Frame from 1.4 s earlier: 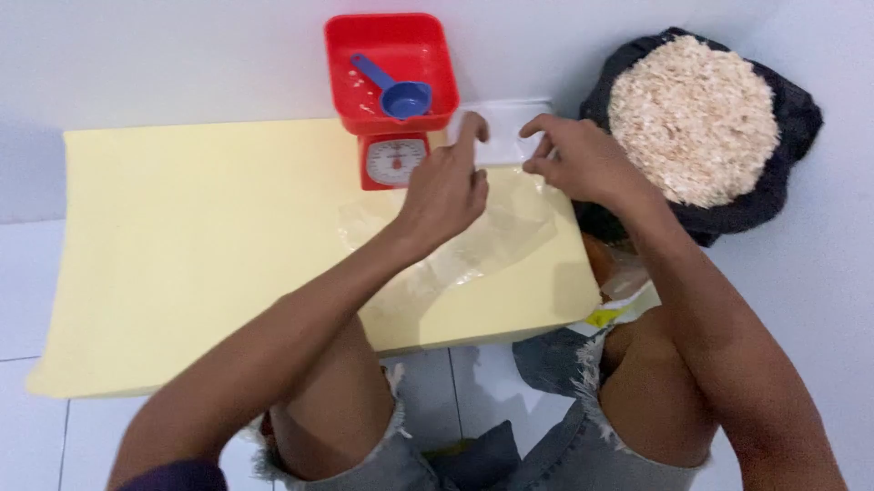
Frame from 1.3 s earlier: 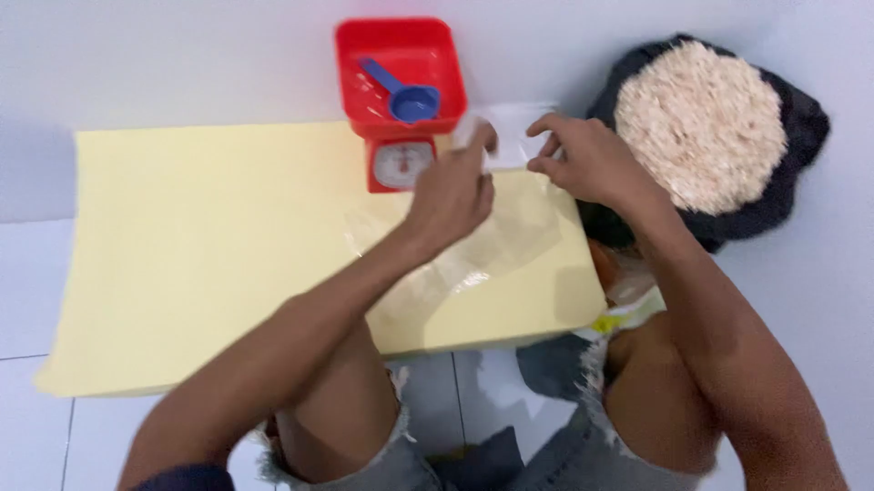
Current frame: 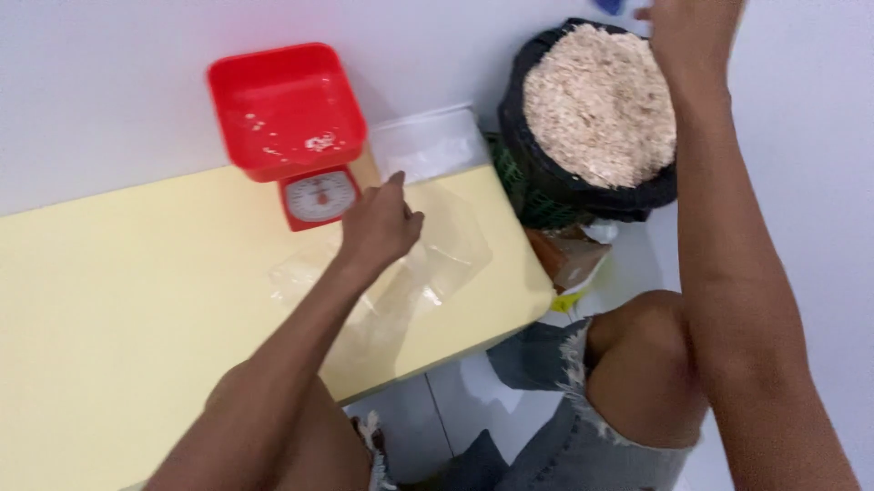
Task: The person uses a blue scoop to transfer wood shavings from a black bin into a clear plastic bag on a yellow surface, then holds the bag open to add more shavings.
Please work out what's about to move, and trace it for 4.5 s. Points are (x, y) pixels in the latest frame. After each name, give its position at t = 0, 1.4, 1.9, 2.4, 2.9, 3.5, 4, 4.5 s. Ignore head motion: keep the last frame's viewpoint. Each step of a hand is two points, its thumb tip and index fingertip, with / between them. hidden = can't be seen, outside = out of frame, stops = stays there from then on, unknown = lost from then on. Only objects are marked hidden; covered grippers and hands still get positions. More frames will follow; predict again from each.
blue plastic scoop: (610, 5) (626, 85) (648, 83) (654, 96) (662, 103) (665, 96) (665, 84) (580, 74)
clear plastic bag: (403, 273) (406, 267) (415, 265) (416, 261) (418, 264) (426, 255) stops
left hand: (417, 218)/(398, 175) (427, 196)/(427, 163) (439, 198)/(440, 162) (443, 196)/(444, 161) (442, 196)/(447, 158) (444, 192)/(447, 155) (445, 188)/(449, 148) (438, 178)/(440, 141)
right hand: outside/(641, 10) (638, 94)/(624, 84) (657, 94)/(651, 80) (662, 96)/(652, 93) (679, 104)/(677, 112) (688, 106)/(684, 111) (707, 101)/(696, 94) (631, 70)/(619, 70)

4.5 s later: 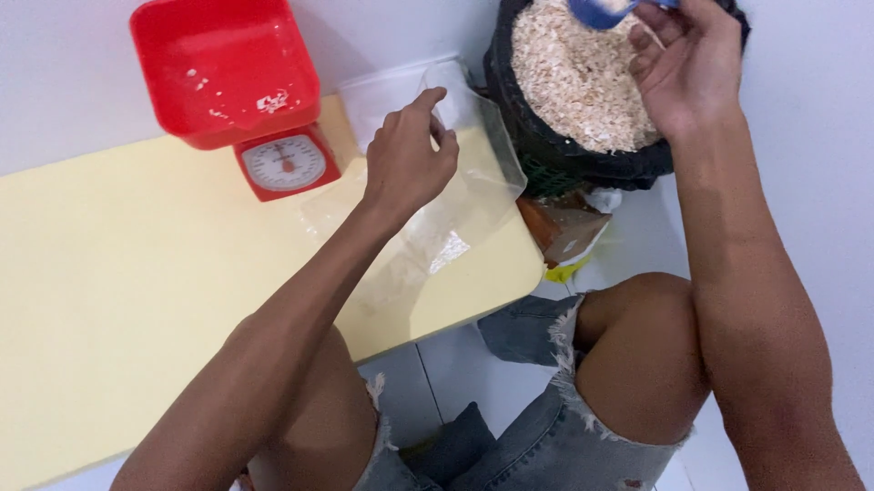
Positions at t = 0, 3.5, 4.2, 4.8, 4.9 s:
blue plastic scoop: (612, 7) hidden (691, 47) (698, 33) (705, 31)
clear plastic bag: (430, 218) (354, 200) (429, 216) (440, 207) (438, 205)
left hand: (441, 138)/(444, 94) (466, 128)/(463, 124) (492, 123)/(497, 116) (472, 140)/(470, 130) (473, 135)/(471, 121)
right hand: (674, 0)/(660, 1) (708, 71)/(695, 78) (726, 42)/(713, 38) (757, 31)/(733, 30) (766, 27)/(738, 27)

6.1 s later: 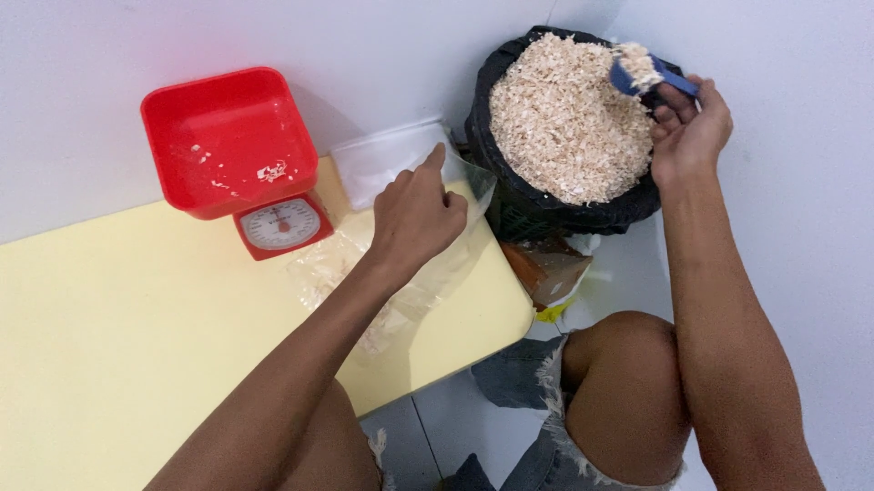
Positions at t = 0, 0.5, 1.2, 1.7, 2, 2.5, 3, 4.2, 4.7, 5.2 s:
blue plastic scoop: (647, 74) (474, 152) (458, 154) (453, 153) (599, 55) (650, 95) (623, 113) (620, 71) (460, 153) (450, 158)
clear plastic bag: (412, 273) (406, 270) (403, 260) (404, 266) (415, 269) (417, 266) (419, 265) (421, 262) (417, 258) (414, 255)
left hand: (446, 201)/(444, 166) (435, 190)/(434, 153) (423, 161)/(413, 97) (415, 169)/(420, 153) (430, 207)/(439, 158) (426, 205)/(404, 137) (433, 204)/(411, 135) (441, 197)/(417, 124) (440, 185)/(412, 120) (437, 179)/(406, 114)
right hand: (705, 83)/(689, 80) (502, 107)/(494, 123) (466, 129)/(466, 154) (478, 125)/(468, 132) (654, 30)/(637, 39) (673, 80)/(665, 82) (659, 101)/(641, 110) (676, 76)/(662, 75) (479, 124)/(472, 125) (466, 136)/(450, 137)

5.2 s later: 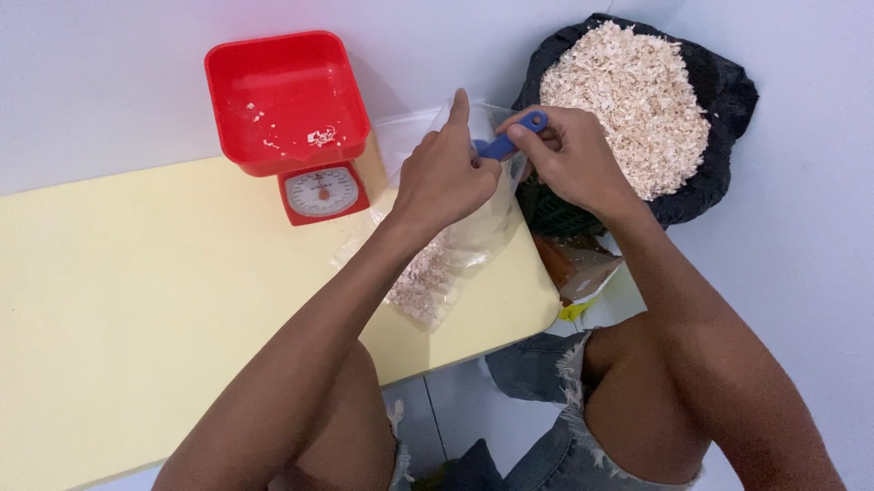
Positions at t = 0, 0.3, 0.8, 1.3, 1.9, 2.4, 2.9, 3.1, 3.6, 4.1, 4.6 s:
blue plastic scoop: (497, 146) (585, 78) (699, 90) (687, 119) (705, 103) (706, 103) (645, 70) (547, 97) (490, 143) (550, 88) (666, 107)
left hand: (483, 166)/(457, 97) (477, 173)/(457, 94) (476, 181)/(460, 107) (481, 185)/(462, 116) (478, 186)/(458, 117) (478, 186)/(459, 117) (477, 180)/(462, 106) (479, 178)/(463, 106) (479, 169)/(457, 98) (477, 175)/(455, 103) (481, 181)/(462, 111)
right hand: (517, 125)/(500, 125) (643, 46)/(617, 58) (747, 71)/(720, 81) (721, 113)/(702, 113) (768, 106)/(746, 104) (767, 118)/(742, 111) (703, 72)/(684, 67) (608, 76)/(583, 84) (500, 118)/(491, 132) (588, 56)/(572, 65) (722, 84)/(701, 92)

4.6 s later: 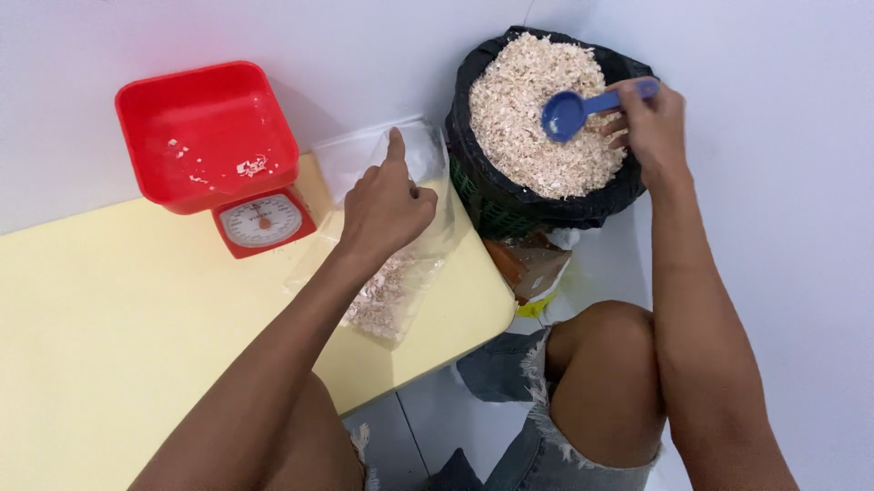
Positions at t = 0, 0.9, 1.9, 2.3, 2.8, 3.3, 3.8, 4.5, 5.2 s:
blue plastic scoop: (580, 109) (598, 114) (548, 80) (423, 159) (427, 146) (588, 73) (638, 91) (612, 110) (628, 90)
left hand: (417, 196)/(391, 130) (413, 201)/(389, 138) (415, 193)/(387, 123) (414, 184)/(379, 114) (412, 178)/(379, 111) (410, 186)/(385, 113) stops
right hand: (624, 85)/(608, 93) (638, 110)/(627, 112) (596, 74)/(582, 74) (425, 134)/(424, 150) (434, 119)/(430, 135) (643, 53)/(620, 59) (666, 74)/(651, 76) (660, 110)/(643, 108) (678, 103)/(664, 99)

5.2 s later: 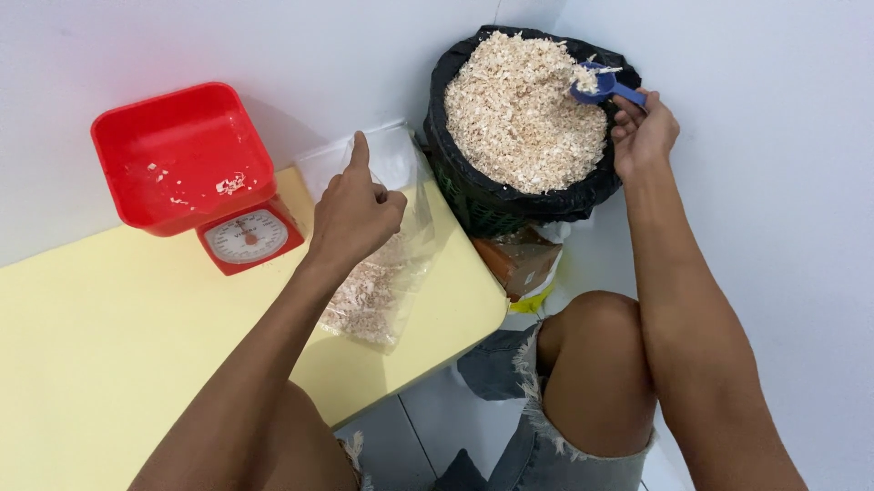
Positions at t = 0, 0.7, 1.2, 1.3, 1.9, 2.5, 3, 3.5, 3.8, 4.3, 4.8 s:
blue plastic scoop: (602, 85) (415, 145) (413, 127) (471, 70) (565, 118) (565, 118) (565, 118) (565, 118) (565, 118) (554, 88) (595, 86)
clear plastic bag: (382, 258) (388, 258) (384, 257) (379, 257) (387, 241) (364, 213) (354, 237) (374, 274) (366, 269) (361, 267) (354, 277)
left hand: (387, 202)/(356, 133) (387, 198)/(356, 129) (385, 195)/(352, 124) (384, 198)/(350, 124) (381, 185)/(346, 106) (272, 172)/(307, 110) (312, 191)/(313, 89) (404, 184)/(416, 181) (406, 180)/(399, 179) (405, 156)/(419, 135) (409, 178)/(408, 190)
right hand: (652, 94)/(638, 91) (433, 116)/(426, 125) (433, 114)/(418, 110) (495, 61)/(477, 61) (495, 100)/(479, 70) (413, 162)/(414, 173) (407, 144)/(389, 145) (440, 152)/(417, 144) (549, 127)/(539, 103) (547, 92)/(546, 85) (590, 56)/(590, 46)

